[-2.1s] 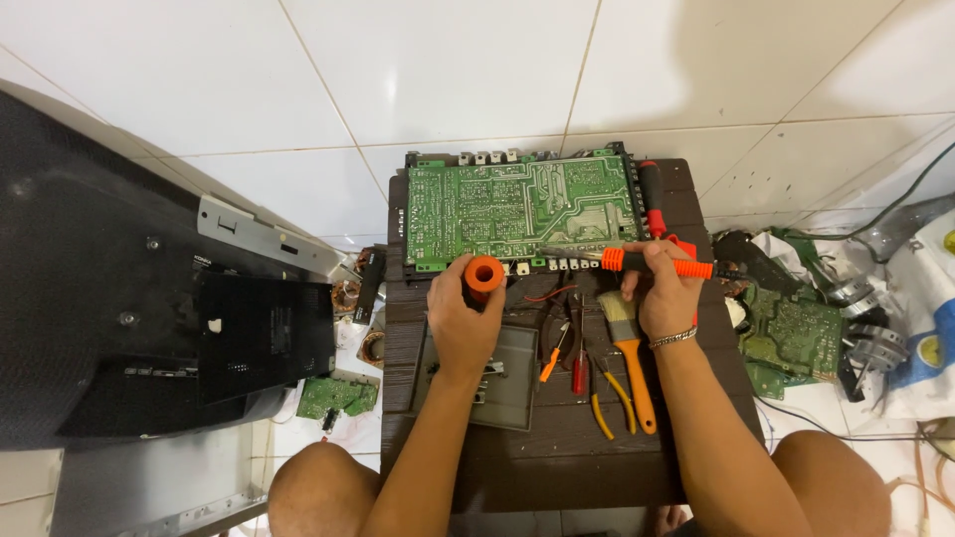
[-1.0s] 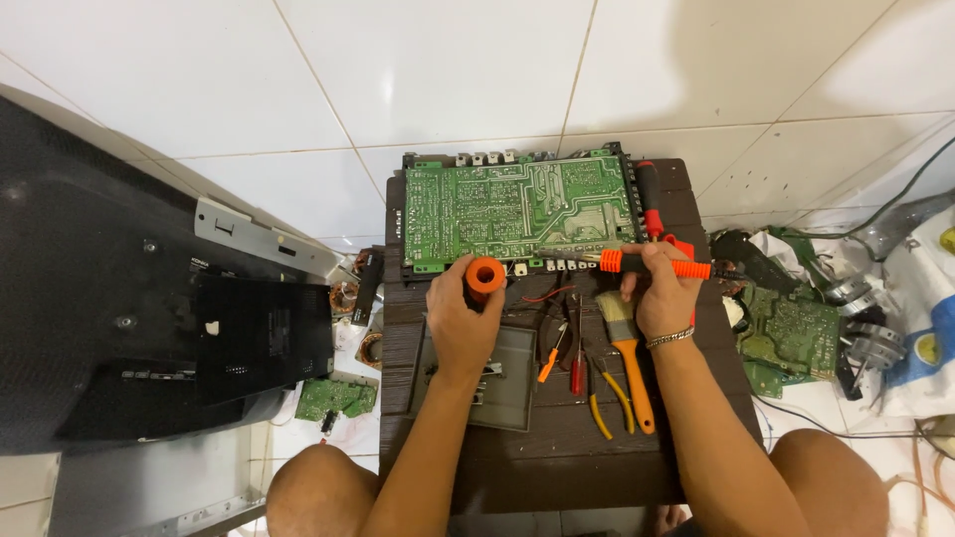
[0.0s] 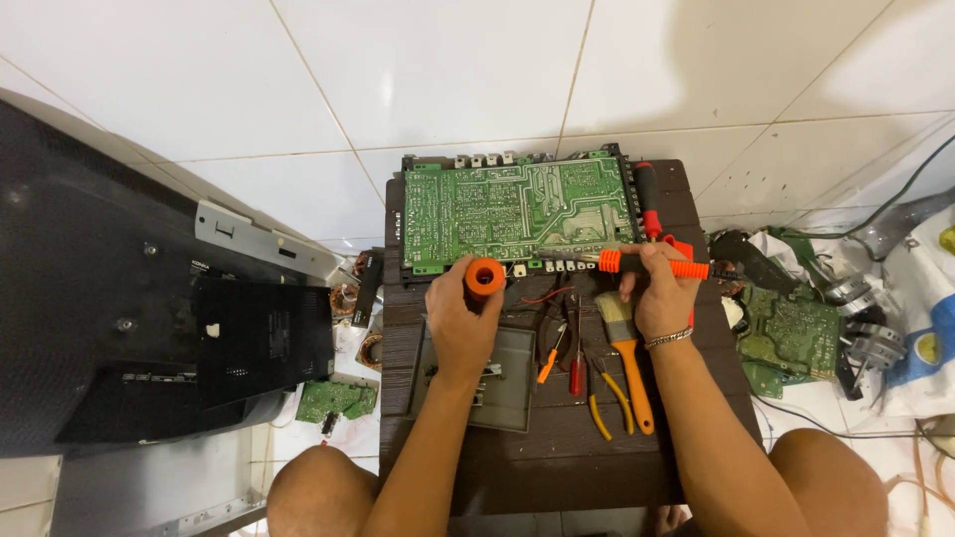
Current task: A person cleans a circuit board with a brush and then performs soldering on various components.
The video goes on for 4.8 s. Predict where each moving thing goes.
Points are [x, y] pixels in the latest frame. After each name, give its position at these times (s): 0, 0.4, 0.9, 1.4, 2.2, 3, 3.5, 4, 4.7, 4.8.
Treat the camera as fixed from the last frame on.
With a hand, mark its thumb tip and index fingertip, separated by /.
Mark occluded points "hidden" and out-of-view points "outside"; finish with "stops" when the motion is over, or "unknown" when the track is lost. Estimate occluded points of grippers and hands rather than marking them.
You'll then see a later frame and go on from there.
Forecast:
orange and black soldering iron: [631, 263] [631, 262] [631, 263] [632, 262] [633, 263] [624, 261] [620, 264] [613, 265] stops
right hand: [643, 247]/[622, 248] [646, 247]/[624, 247] [646, 247]/[624, 248] [644, 247]/[623, 249] [646, 246]/[625, 247] [637, 246]/[617, 246] [631, 248]/[611, 249] [622, 250]/[607, 255] stops

